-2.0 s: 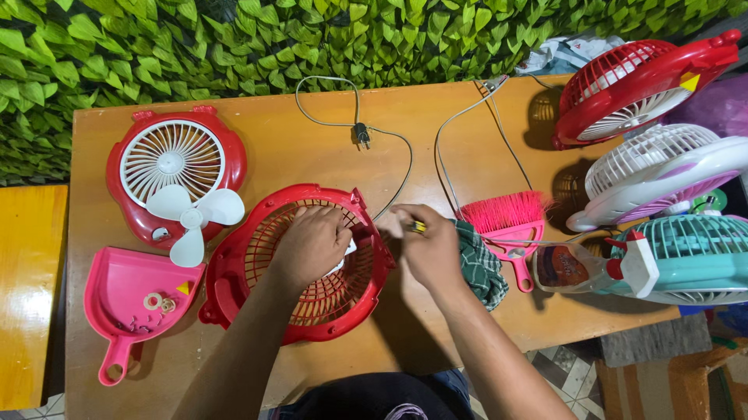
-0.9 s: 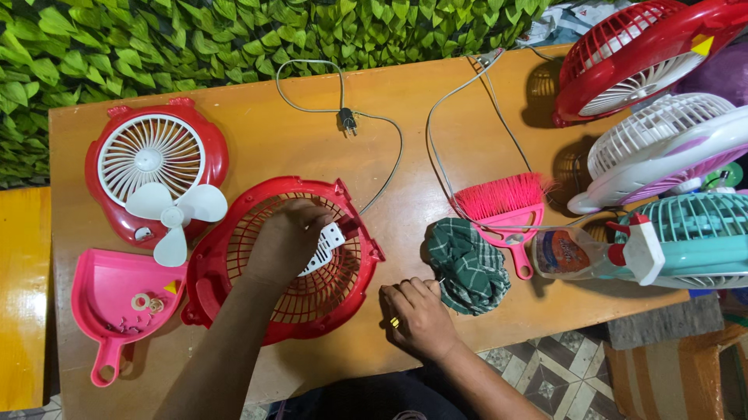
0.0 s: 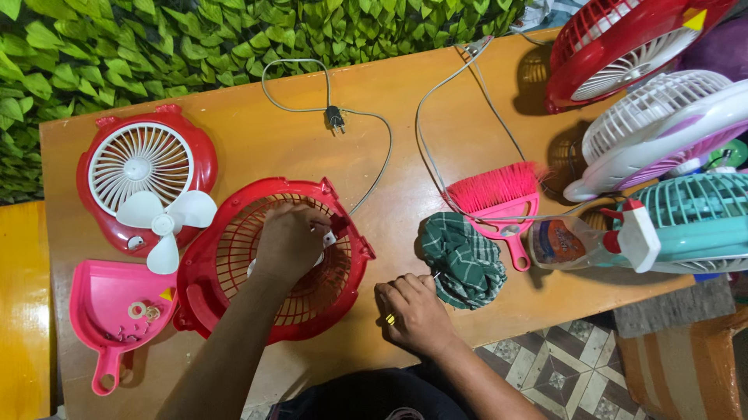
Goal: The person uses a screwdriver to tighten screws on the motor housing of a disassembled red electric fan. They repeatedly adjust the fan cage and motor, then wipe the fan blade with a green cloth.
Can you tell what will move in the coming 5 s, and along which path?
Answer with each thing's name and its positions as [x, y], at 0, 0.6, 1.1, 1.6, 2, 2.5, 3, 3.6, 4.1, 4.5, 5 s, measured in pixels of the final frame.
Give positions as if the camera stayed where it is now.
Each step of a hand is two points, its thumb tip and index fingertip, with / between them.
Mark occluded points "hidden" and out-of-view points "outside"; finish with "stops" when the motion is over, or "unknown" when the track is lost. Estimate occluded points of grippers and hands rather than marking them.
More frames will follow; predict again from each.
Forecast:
red fan cage with white motor housing: [276, 260] [275, 260] [276, 260] [276, 260] [273, 260] [272, 259] [277, 256] [285, 264] [287, 267] stops
yellow and black screwdriver: [390, 318] [390, 319] [392, 319] [392, 319] [391, 319] [389, 317] [393, 316] [434, 229] [351, 233] [343, 230] [339, 230]
left hand: [323, 230]/[326, 230] [325, 228]/[325, 225] [324, 227]/[323, 221] [322, 226]/[321, 223] [323, 227]/[322, 221] [317, 229]/[309, 236] [321, 222]/[319, 221] [178, 319]/[187, 309] [221, 314]/[228, 301] [223, 312]/[227, 300] [225, 310]/[231, 300]
right hand: [382, 307]/[379, 287] [386, 307]/[380, 290] [385, 305]/[382, 291] [386, 305]/[382, 291] [385, 303]/[382, 290] [385, 307]/[380, 291] [389, 309]/[383, 288] [432, 224]/[429, 222] [345, 240]/[354, 230] [336, 240]/[341, 227] [336, 243]/[336, 227]

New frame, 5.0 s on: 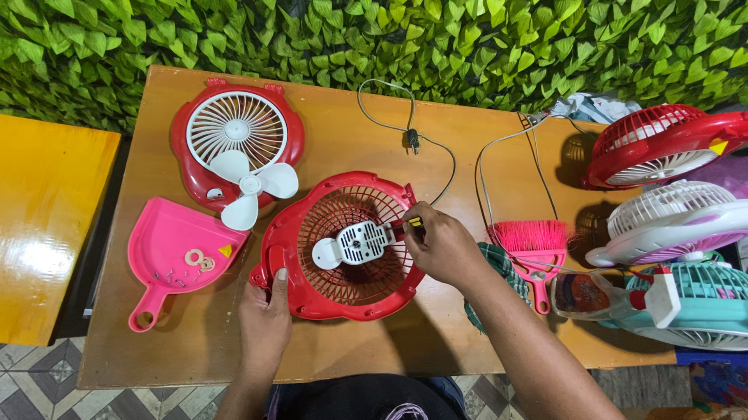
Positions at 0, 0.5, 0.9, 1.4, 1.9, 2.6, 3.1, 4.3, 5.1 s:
yellow and black screwdriver: [414, 223] [405, 220] [402, 225] [395, 220] [391, 220] [396, 219] [397, 220] [405, 218] [463, 280]
left hand: [283, 273]/[285, 266] [286, 271]/[286, 266] [287, 271]/[288, 266] [288, 270]/[290, 265] [287, 269]/[289, 263] [287, 271]/[286, 263] [287, 272]/[285, 266] [287, 268]/[285, 271] [151, 281]/[145, 283]
right hand: [409, 233]/[411, 220] [412, 220]/[408, 201] [404, 224]/[411, 202] [405, 236]/[399, 215] [396, 223]/[409, 220] [408, 237]/[407, 212] [407, 231]/[406, 223] [403, 224]/[414, 226] [458, 279]/[461, 271]

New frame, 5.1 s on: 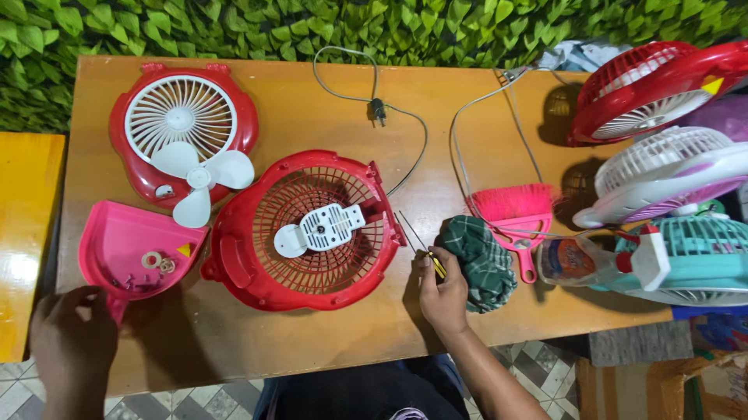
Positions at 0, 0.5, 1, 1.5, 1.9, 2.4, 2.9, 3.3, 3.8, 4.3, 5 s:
yellow and black screwdriver: [434, 261] [427, 260] [432, 257] [428, 274] [215, 355] [418, 295] [555, 299] [408, 292] [365, 278] [392, 244] [360, 206]
left hand: [104, 298]/[99, 301] [126, 284]/[121, 288] [126, 281]/[106, 292] [183, 349]/[169, 342] [257, 385]/[229, 348] [253, 375]/[248, 355] [283, 325]/[281, 313] [352, 276]/[355, 272] [338, 268]/[348, 261] [326, 267]/[317, 247] [317, 261]/[305, 214]
right hand: [429, 261]/[432, 252] [422, 260]/[426, 251] [429, 263]/[431, 249] [416, 283]/[413, 274] [185, 385]/[193, 356] [403, 298]/[401, 291] [539, 295]/[553, 287] [388, 290]/[386, 276] [355, 282]/[353, 269] [374, 247]/[374, 242] [362, 216]/[362, 221]

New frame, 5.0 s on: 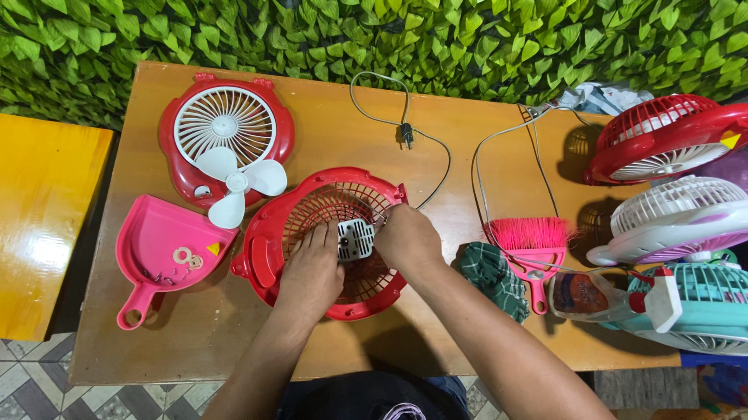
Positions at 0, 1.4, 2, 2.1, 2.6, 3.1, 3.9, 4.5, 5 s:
yellow and black screwdriver: [383, 219] hidden hidden hidden [394, 232] [416, 231] [412, 226] [397, 230] [395, 229]
right hand: [384, 230]/[383, 233] [377, 242]/[380, 238] [394, 230]/[393, 225] [394, 231]/[393, 226] [398, 224]/[420, 222] [402, 232]/[415, 226] [399, 229]/[412, 224] [392, 236]/[394, 228] [391, 237]/[393, 227]

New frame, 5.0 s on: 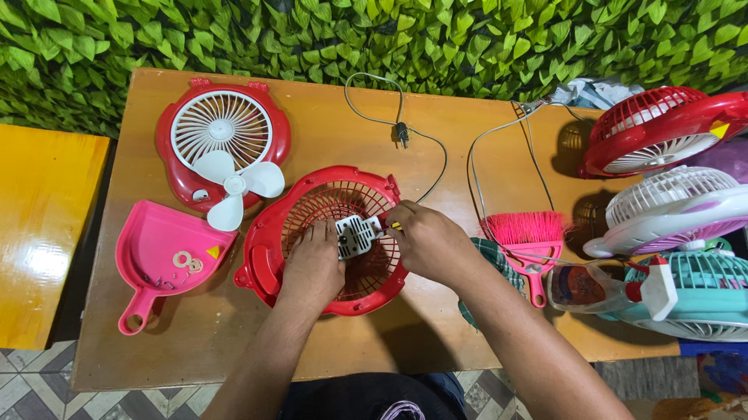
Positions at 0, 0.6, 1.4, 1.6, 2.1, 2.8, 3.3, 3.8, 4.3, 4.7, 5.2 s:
yellow and black screwdriver: [394, 226] [384, 228] [380, 225] [381, 231] [382, 225] [378, 222] [375, 225] [371, 222] [376, 224] [441, 233] [453, 294]
left hand: [339, 266]/[328, 222] [333, 264]/[329, 221] [327, 266]/[328, 223] [328, 264]/[328, 222] [327, 264]/[326, 221] [325, 265]/[324, 221] [325, 268]/[326, 230] [326, 267]/[324, 222] [327, 266]/[328, 221] [342, 264]/[323, 217] [230, 294]/[220, 279]
right hand: [391, 234]/[392, 224] [395, 234]/[395, 231] [382, 227]/[396, 217] [392, 235]/[390, 227] [388, 229]/[398, 210] [381, 236]/[393, 216] [381, 239]/[378, 215] [384, 238]/[379, 221] [381, 244]/[385, 238] [428, 233]/[430, 212] [450, 300]/[451, 291]

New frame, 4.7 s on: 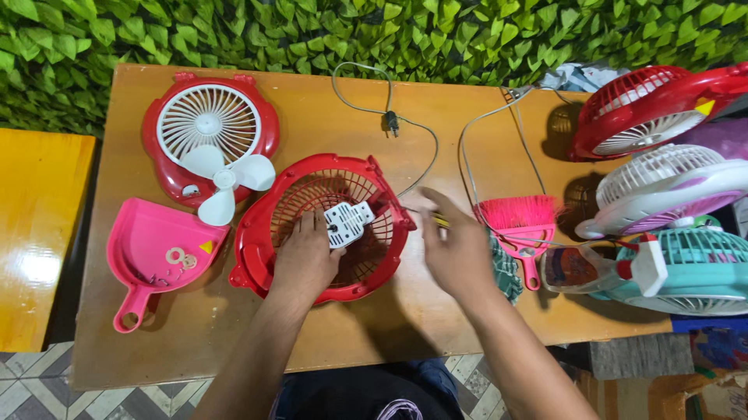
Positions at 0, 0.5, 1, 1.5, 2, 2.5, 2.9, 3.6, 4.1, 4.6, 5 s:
red fan cage with white motor housing: [321, 229] [331, 227] [331, 227] [331, 227] [331, 227] [331, 227] [331, 227] [324, 234] [329, 239] [322, 230] [341, 230]
yellow and black screwdriver: [436, 218] [451, 280] [439, 281] [438, 280] [437, 280] [443, 283] [441, 263] [295, 254] [305, 264] [328, 231] [391, 258]
left hand: [339, 253]/[318, 206] [227, 285]/[216, 270] [129, 282]/[123, 284] [174, 273]/[166, 270] [182, 267]/[173, 268] [165, 279]/[154, 283] [255, 300]/[254, 301] [265, 285]/[270, 315] [285, 289]/[284, 310] [218, 323]/[237, 333] [316, 281]/[324, 254]
right hand: [424, 219]/[425, 198] [448, 285]/[449, 276] [438, 285]/[440, 276] [437, 285]/[439, 277] [437, 286]/[439, 277] [440, 288]/[443, 280] [427, 266]/[437, 258] [307, 252]/[305, 246] [322, 255]/[311, 243] [314, 240]/[312, 213] [365, 262]/[360, 252]

